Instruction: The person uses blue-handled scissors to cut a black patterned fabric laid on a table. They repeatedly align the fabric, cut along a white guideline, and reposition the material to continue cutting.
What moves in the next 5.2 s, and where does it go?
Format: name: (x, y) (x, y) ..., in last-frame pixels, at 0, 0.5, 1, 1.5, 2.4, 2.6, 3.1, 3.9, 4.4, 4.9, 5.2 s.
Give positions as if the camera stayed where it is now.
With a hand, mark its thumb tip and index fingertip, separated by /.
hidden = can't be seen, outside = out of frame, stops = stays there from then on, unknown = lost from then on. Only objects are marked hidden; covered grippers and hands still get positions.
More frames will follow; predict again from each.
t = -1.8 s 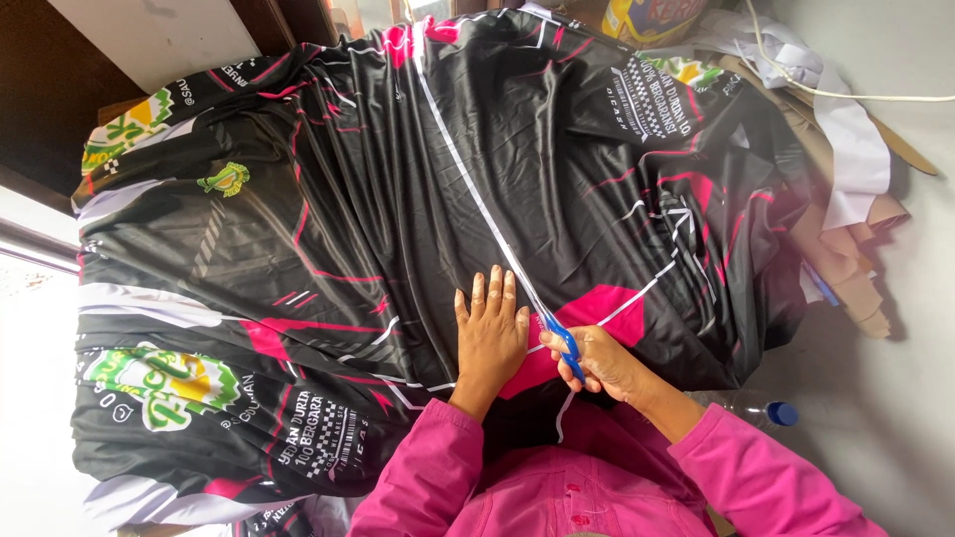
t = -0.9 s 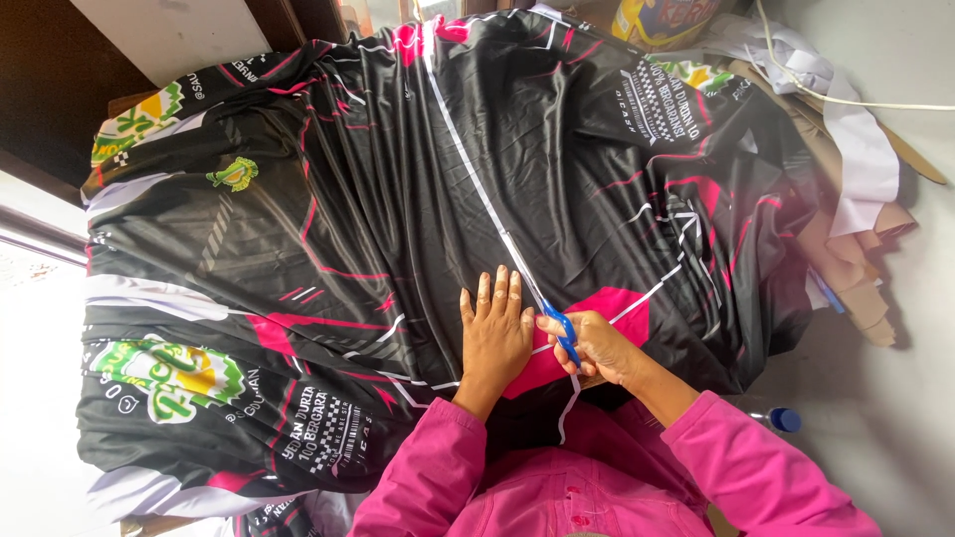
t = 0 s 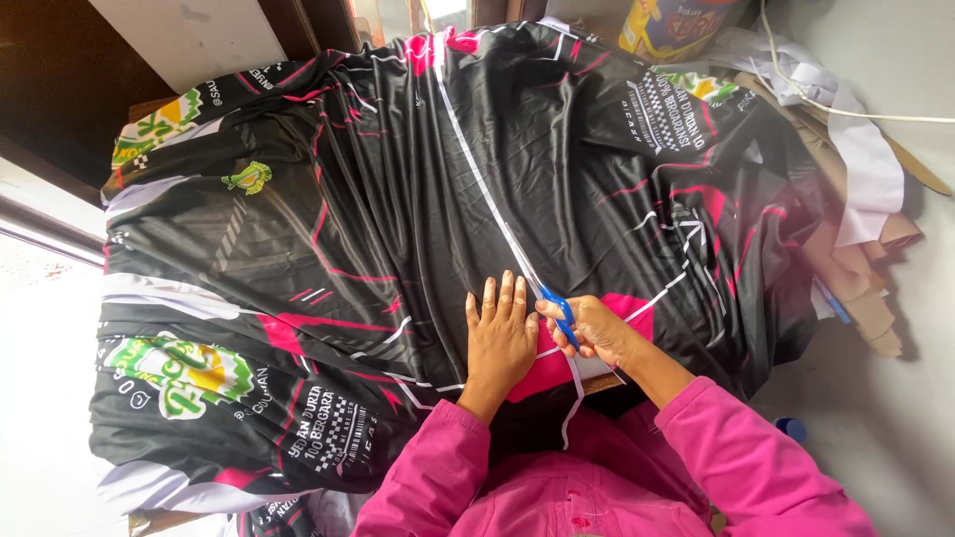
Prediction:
blue-handled scissors: (549, 297) (543, 289) (561, 292) (666, 263) (868, 360) (851, 362) (710, 339) (638, 145) (642, 116) (654, 146) (646, 205)
black patterned fabric: (455, 261) (453, 263) (458, 261) (470, 258) (487, 250) (474, 254) (490, 250) (462, 234) (465, 221) (467, 198) (470, 206)
left hand: (533, 316)/(522, 280) (533, 317)/(523, 281) (521, 313)/(513, 280) (324, 312)/(317, 320) (203, 458)/(190, 460) (419, 436)/(415, 431) (513, 446)/(506, 450) (312, 247)/(304, 243) (448, 157)/(444, 140) (444, 121)/(440, 124) (443, 126)/(439, 131)
right hand: (538, 302)/(546, 324) (536, 296)/(546, 318) (555, 309)/(566, 322) (668, 304)/(684, 291) (809, 383)/(831, 374) (784, 379)/(783, 375) (682, 370)/(692, 364) (636, 180)/(660, 165) (642, 136)/(657, 119) (651, 175)/(670, 166) (659, 245)/(683, 210)

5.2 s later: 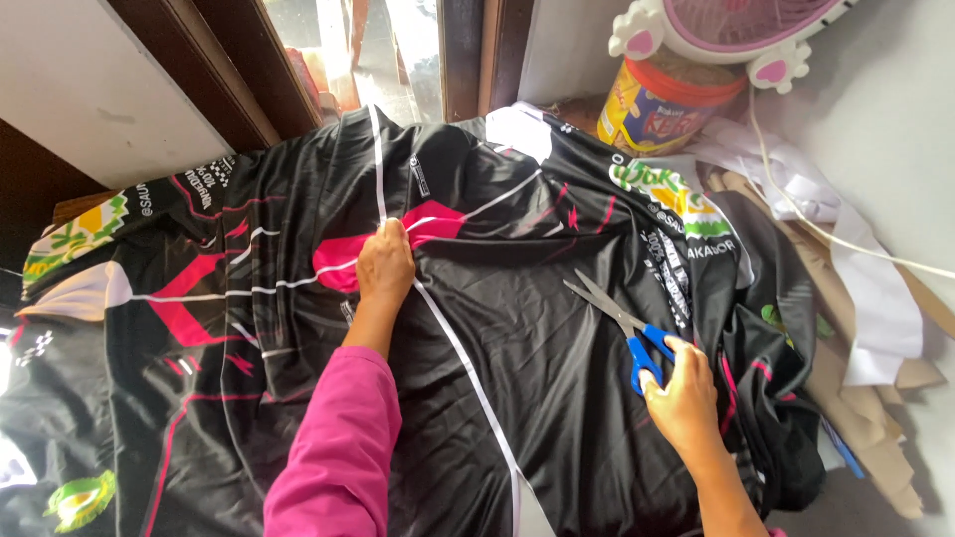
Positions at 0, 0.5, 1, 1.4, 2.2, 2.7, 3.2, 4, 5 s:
black patterned fabric: (433, 321) (428, 347) (422, 362) (421, 352) (421, 350) (419, 341) (420, 366) (420, 378) (418, 388)
left hand: (402, 233)/(398, 236) (366, 367)/(351, 358) (308, 386)/(295, 395) (315, 412)/(302, 406) (443, 335)/(428, 298) (381, 329)/(362, 297) (440, 352)/(443, 353) (521, 490)/(524, 445) outside
right hand: (647, 376)/(673, 336) outside/(542, 536) outside outside outside outside outside outside outside

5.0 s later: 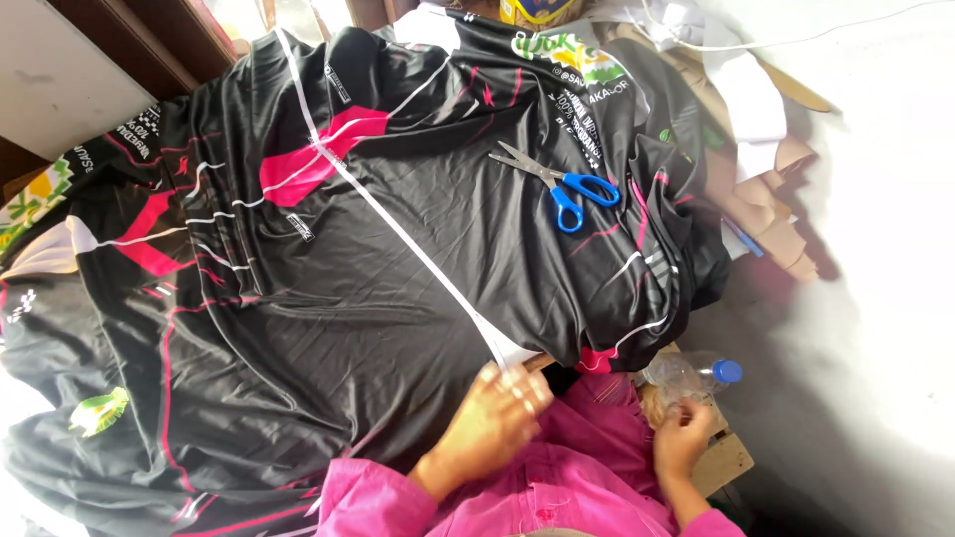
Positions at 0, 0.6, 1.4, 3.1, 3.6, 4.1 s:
clear plastic snack bag: (668, 407) (669, 407) (675, 423) (668, 465) (657, 453) (717, 441)
left hand: (534, 425)/(549, 393) (548, 421)/(562, 416) (543, 412)/(556, 415) (663, 484)/(672, 449) (650, 442)/(650, 424) (687, 462)/(682, 398)
right hand: (671, 404)/(679, 397) (684, 399)/(691, 418) (699, 419)/(690, 421) unknown

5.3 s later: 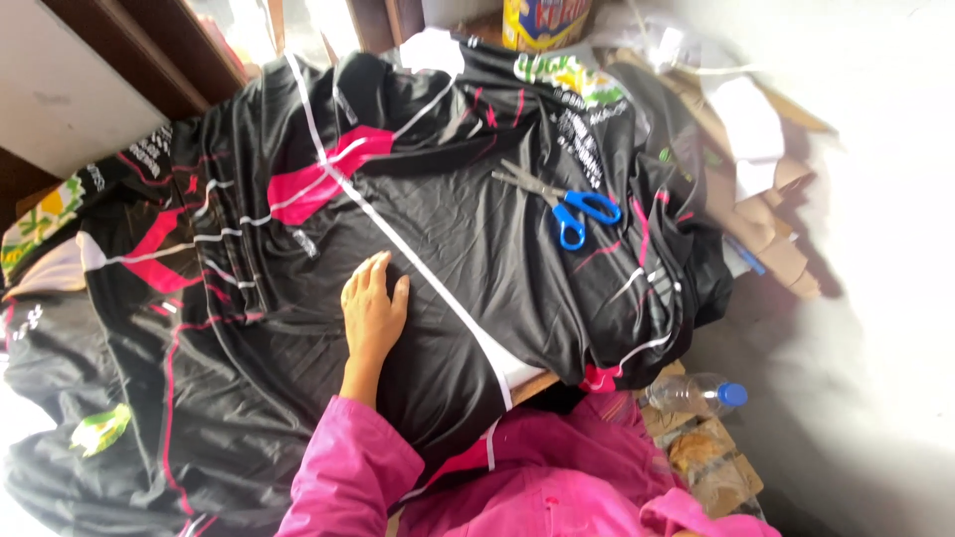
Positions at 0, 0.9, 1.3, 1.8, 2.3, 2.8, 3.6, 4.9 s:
blue-handled scissors: (560, 201) (554, 200) (580, 222) (561, 401) (534, 401) (528, 393) (509, 375) (500, 351)
black patterned fabric: (373, 283) (376, 268) stops
left hand: (404, 280)/(387, 254) (381, 259)/(350, 236) (385, 267)/(358, 241) (473, 402)/(463, 378) (439, 348)/(418, 314) (441, 348)/(418, 312) (441, 347)/(418, 312) (371, 253)/(350, 228)
right hand: (649, 520)/(649, 520) (577, 230)/(586, 206) (594, 234)/(592, 234) (576, 427)/(578, 439) (545, 421)/(555, 444) (532, 417)/(542, 428) (509, 392)/(525, 407) (505, 381)/(518, 389)

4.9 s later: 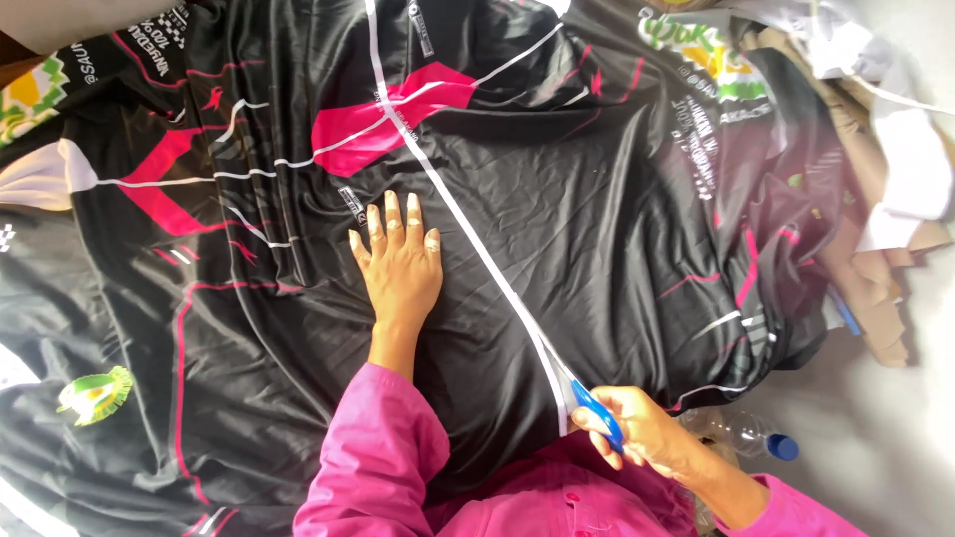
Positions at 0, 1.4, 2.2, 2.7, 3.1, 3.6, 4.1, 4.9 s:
blue-handled scissors: (577, 389) (554, 363) (547, 354) (534, 336) (537, 336) (533, 328) (524, 314) (513, 297)
black patterned fabric: (425, 246) (421, 232) (417, 232) (416, 230) stops
right hand: (574, 419)/(586, 430) (552, 390)/(568, 400) (543, 380)/(560, 387) (534, 364)/(552, 372) (535, 365)/(555, 373) (528, 358)/(547, 362) (522, 339)/(542, 349) (509, 323)/(530, 331)

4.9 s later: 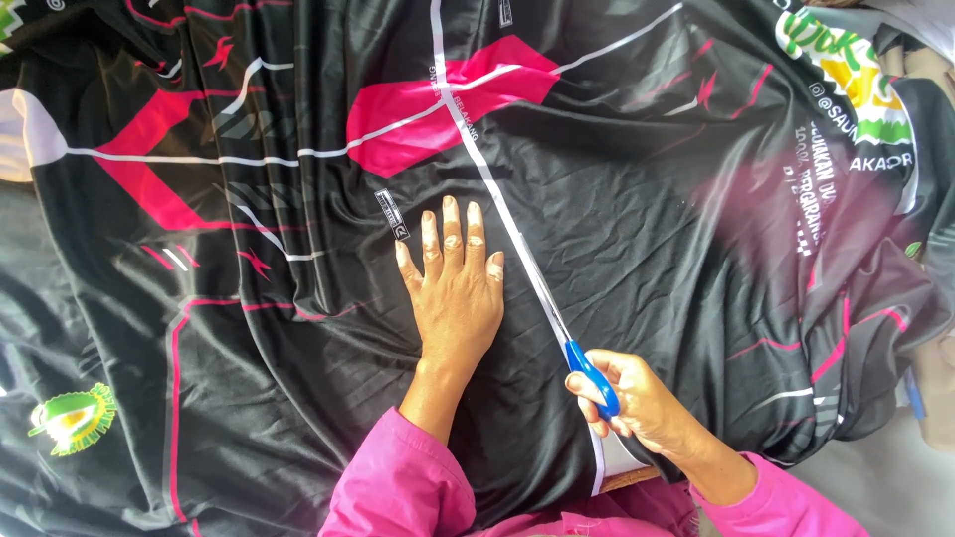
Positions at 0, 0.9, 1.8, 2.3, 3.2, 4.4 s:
blue-handled scissors: (573, 351) (563, 331) (655, 346) (722, 391) (918, 525) (821, 189)
black patterned fabric: (470, 251) (467, 250) (469, 259) (467, 275) (479, 288) (505, 278)
left hand: (497, 256)/(473, 208) (497, 257)/(473, 207) (497, 263)/(473, 213) (400, 406)/(380, 421) (466, 504)/(451, 504) (446, 108)/(441, 107)
right hand: (567, 383)/(590, 395) (557, 360)/(572, 373) (626, 398)/(657, 369) (699, 434)/(720, 414) (850, 520)/(878, 516) (811, 195)/(837, 199)

